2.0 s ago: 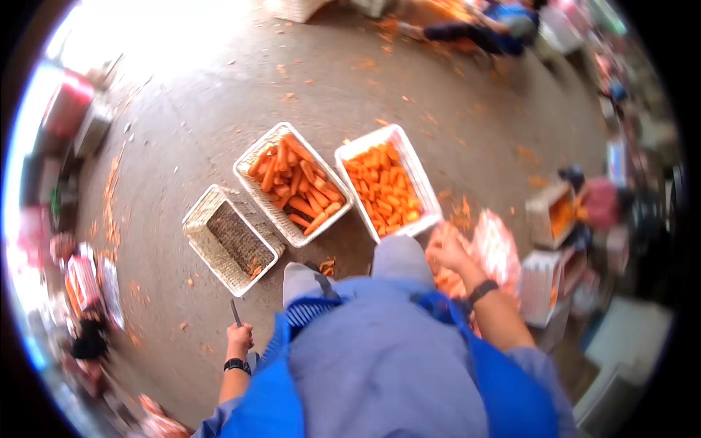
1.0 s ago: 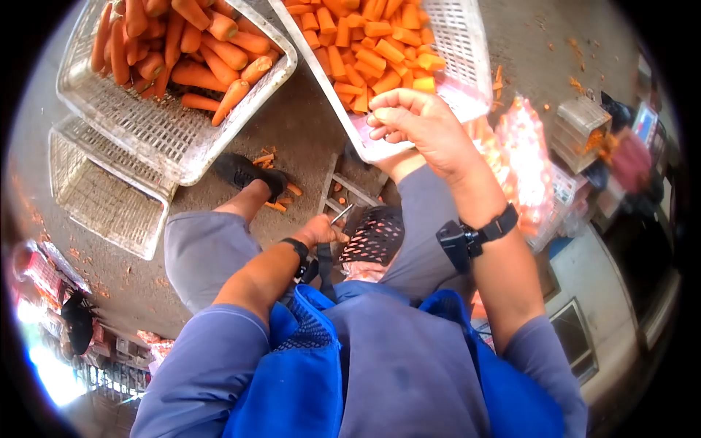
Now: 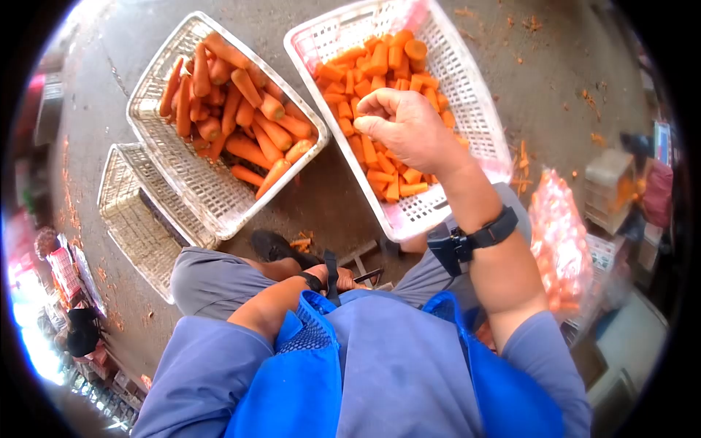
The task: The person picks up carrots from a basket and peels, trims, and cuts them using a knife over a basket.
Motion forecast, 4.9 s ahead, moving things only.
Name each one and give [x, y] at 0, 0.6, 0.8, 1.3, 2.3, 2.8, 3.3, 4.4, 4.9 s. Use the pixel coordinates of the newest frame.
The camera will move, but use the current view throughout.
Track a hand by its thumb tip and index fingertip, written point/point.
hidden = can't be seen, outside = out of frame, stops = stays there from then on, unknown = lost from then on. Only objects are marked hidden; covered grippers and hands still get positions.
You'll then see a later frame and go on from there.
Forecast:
metal peeling knife: [363, 277] [251, 174] [206, 125] [174, 172] [122, 308] hidden hidden hidden hidden
thick carrot: hidden hidden hidden hidden [145, 298] [171, 323] [203, 264] [166, 290] [175, 307]
dirty cream scrap basket: [148, 222] [148, 222] [148, 222] [148, 222] [148, 222] [148, 222] [160, 225] [158, 223] [188, 257]
small low stool: [359, 264] [340, 257] stops
left hand: [370, 290]/[346, 294] [265, 199]/[263, 200] [228, 141]/[225, 145] [253, 81]/[239, 87] [136, 300]/[143, 298] [169, 333]/[172, 317] [165, 264]/[168, 261] [196, 272]/[199, 263] [217, 290]/[222, 285]
right hand: [361, 124]/[364, 119] [406, 177]/[405, 159] [389, 170]/[397, 154] [391, 153]/[401, 141] [313, 332]/[316, 313] [226, 361]/[222, 336] [205, 288]/[201, 273] [154, 299]/[158, 281] [167, 318]/[169, 301]

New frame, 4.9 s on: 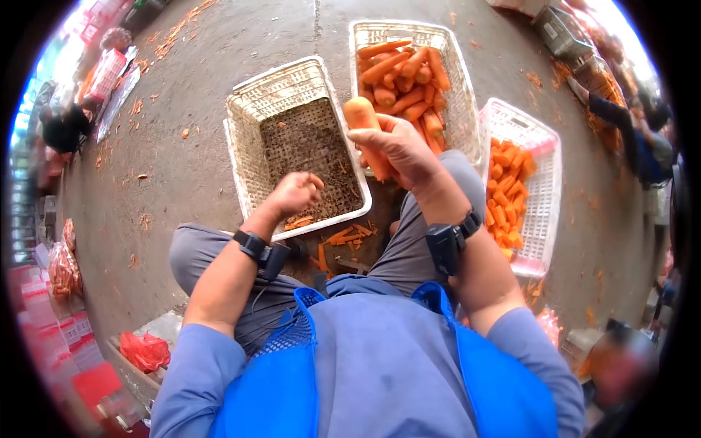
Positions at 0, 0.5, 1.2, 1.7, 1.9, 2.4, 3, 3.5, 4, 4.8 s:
metal peeling knife: hidden [314, 148] [295, 134] [290, 149] [300, 152] [303, 154] [302, 161] [285, 148] hidden hidden
thick carrot: [369, 137] [319, 153] [321, 144] [317, 145] [315, 148] [317, 152] [313, 164] [315, 144] [296, 130] [311, 182]
left hand: [315, 188]/[321, 189] [298, 159]/[295, 153] [294, 154]/[297, 144] [288, 153]/[293, 146] [293, 170]/[295, 162] [295, 164]/[296, 158] [291, 175]/[293, 172] [292, 161]/[293, 172] [280, 142]/[290, 138] [300, 167]/[309, 177]
right hand: [354, 134]/[353, 131] [305, 157]/[309, 162] [301, 153]/[306, 149] [299, 160]/[303, 150] [299, 165]/[300, 151] [312, 171]/[302, 157] [308, 182]/[304, 168] [299, 145]/[304, 132] [285, 159]/[292, 130] [437, 353]/[434, 361]

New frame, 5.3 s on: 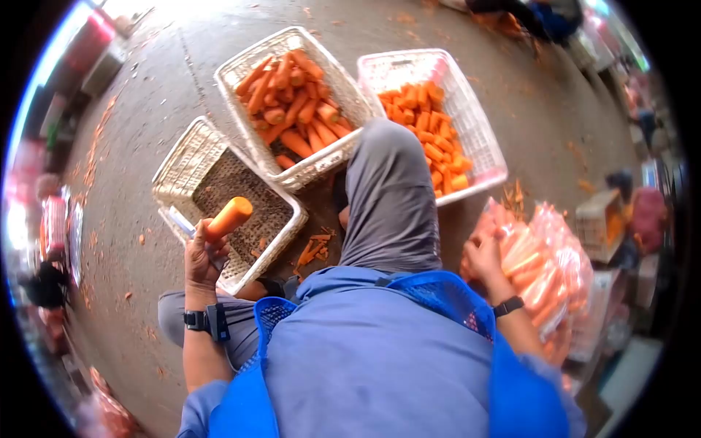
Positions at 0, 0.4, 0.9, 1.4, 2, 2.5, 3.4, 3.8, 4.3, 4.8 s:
metal peeling knife: [192, 231] [155, 261] [149, 291] [149, 278] [144, 256] [135, 213] [162, 142] [178, 113] [237, 139] [236, 144]
thick carrot: [227, 220] [173, 227] [162, 260] [164, 246] [165, 229] [156, 182] [233, 146] [220, 123] [251, 62] [288, 94]
dirty cream scrap basket: [230, 205] [230, 205] [215, 183] [200, 167] stops
cream basket of whole carrots: [296, 107] [296, 107] [296, 107] [296, 107] [296, 107] [296, 107] [296, 107] [296, 107] [294, 91] [286, 103]
small low stool: hidden hidden hidden hidden [325, 280] [302, 252] [308, 250] stops
left hand: [200, 222]/[212, 222] [151, 240]/[162, 241] [143, 274]/[155, 272] [144, 261]/[157, 258] [142, 241]/[156, 240] [138, 193]/[144, 197] [222, 135]/[221, 140] [196, 112]/[202, 113] [237, 147]/[241, 148] [247, 152]/[251, 159]
right hand: [464, 245]/[469, 243] [276, 232]/[283, 237] [244, 226]/[248, 227] [322, 293]/[320, 296] [321, 292]/[330, 295] [278, 256]/[290, 255] [229, 151]/[227, 150] [209, 108]/[211, 127] [250, 47]/[250, 52] [279, 104]/[276, 101]

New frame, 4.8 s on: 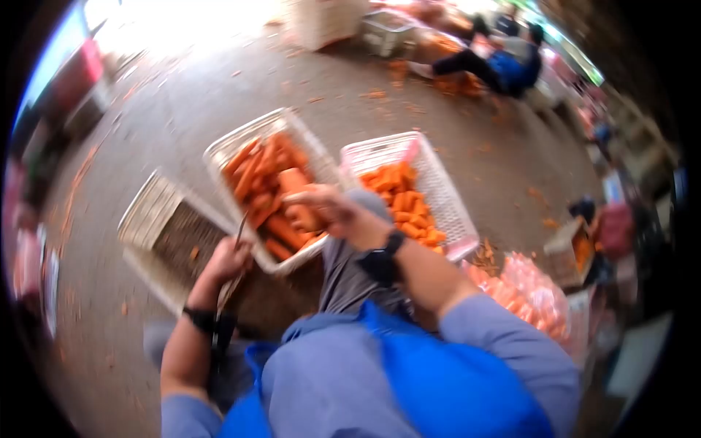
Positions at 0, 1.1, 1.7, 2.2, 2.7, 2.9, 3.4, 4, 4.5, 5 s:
metal peeling knife: [239, 237] hidden [180, 263] [138, 237] [156, 250] [156, 247] [135, 247] [146, 235] [147, 228] [147, 234]
thick carrot: [300, 199] [262, 290] [213, 225] [198, 254] [197, 261] [197, 261] [193, 247] [202, 253] [213, 236] [207, 253]
dirty cream scrap basket: [181, 243] [181, 242] [199, 249] stops
cream basket of whole carrots: [276, 188] [255, 162] stops
left hand: [251, 246]/[254, 252] [220, 271]/[223, 265] [195, 260]/[199, 260] [146, 221]/[156, 216] [171, 238]/[178, 242] [168, 237]/[175, 244] [146, 234]/[149, 237] [157, 226]/[160, 228] [168, 219]/[170, 220] [159, 225]/[160, 227]
right hand: [293, 210]/[287, 204] [252, 299]/[253, 293] [212, 211]/[205, 229] [192, 236]/[189, 255] [185, 232]/[176, 252] [184, 236]/[176, 256] [189, 230]/[185, 250] [196, 235]/[192, 257] [210, 218]/[203, 234] [199, 232]/[194, 253]

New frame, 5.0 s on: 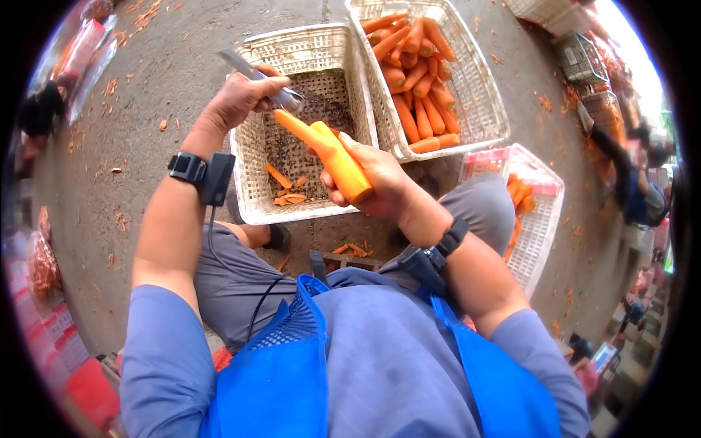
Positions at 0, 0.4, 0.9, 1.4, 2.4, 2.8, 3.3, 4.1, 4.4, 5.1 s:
metal peeling knife: [260, 80] [297, 98] [257, 72] [319, 121] [295, 95] [268, 73] [300, 98] [318, 103] [285, 81] [305, 133]
thick carrot: [341, 163] [356, 145] [349, 154] [351, 169] [348, 163] [361, 153] [352, 167] [341, 165] [355, 147] [347, 128]
left hand: [287, 80]/[285, 81] [339, 110]/[336, 112] [283, 71]/[280, 75] [346, 132]/[341, 134] [323, 101]/[323, 105] [300, 72]/[296, 79] [328, 105]/[326, 107] [344, 105]/[339, 114] [310, 75]/[318, 82] [330, 154]/[334, 147]
right hand: [348, 131]/[321, 151] [369, 118]/[340, 130] [358, 124]/[332, 137] [347, 131]/[325, 137] [349, 132]/[326, 135] [368, 125]/[347, 133] [353, 134]/[331, 141] [346, 136]/[320, 151] [366, 126]/[338, 132] [372, 107]/[349, 127]

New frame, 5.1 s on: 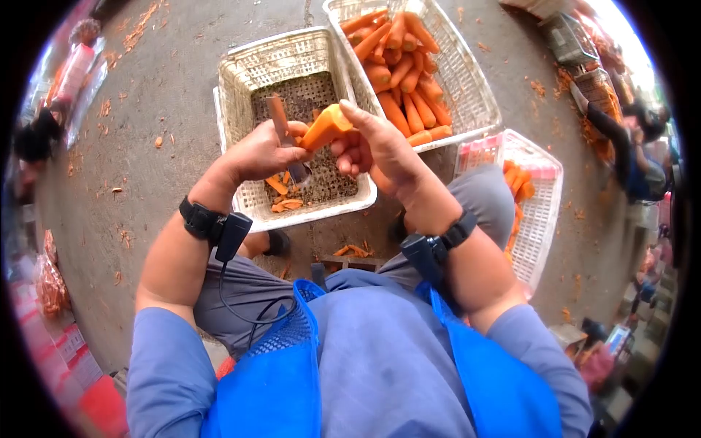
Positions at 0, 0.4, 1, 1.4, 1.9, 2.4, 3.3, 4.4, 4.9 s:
metal peeling knife: [287, 138] [289, 134] [319, 135] [322, 135] hidden hidden [336, 122] hidden [547, 295]
thick carrot: [325, 128] [358, 121] [355, 150] [344, 143] [332, 157] [357, 137] [569, 231] [562, 305] [552, 300]
left hand: [312, 156]/[316, 149] [319, 138]/[320, 143] [323, 160]/[318, 158] [314, 143]/[313, 143] [301, 151]/[302, 146] [295, 129]/[298, 129] [321, 143]/[338, 136] [548, 299]/[547, 299] [536, 291]/[539, 291]
right hand: [346, 105]/[328, 127] [336, 134]/[340, 125] [326, 138]/[328, 140] [324, 149]/[326, 143] [321, 176]/[320, 159] [351, 127]/[343, 116] [565, 239]/[558, 235] [544, 317]/[545, 314] [536, 314]/[538, 311]

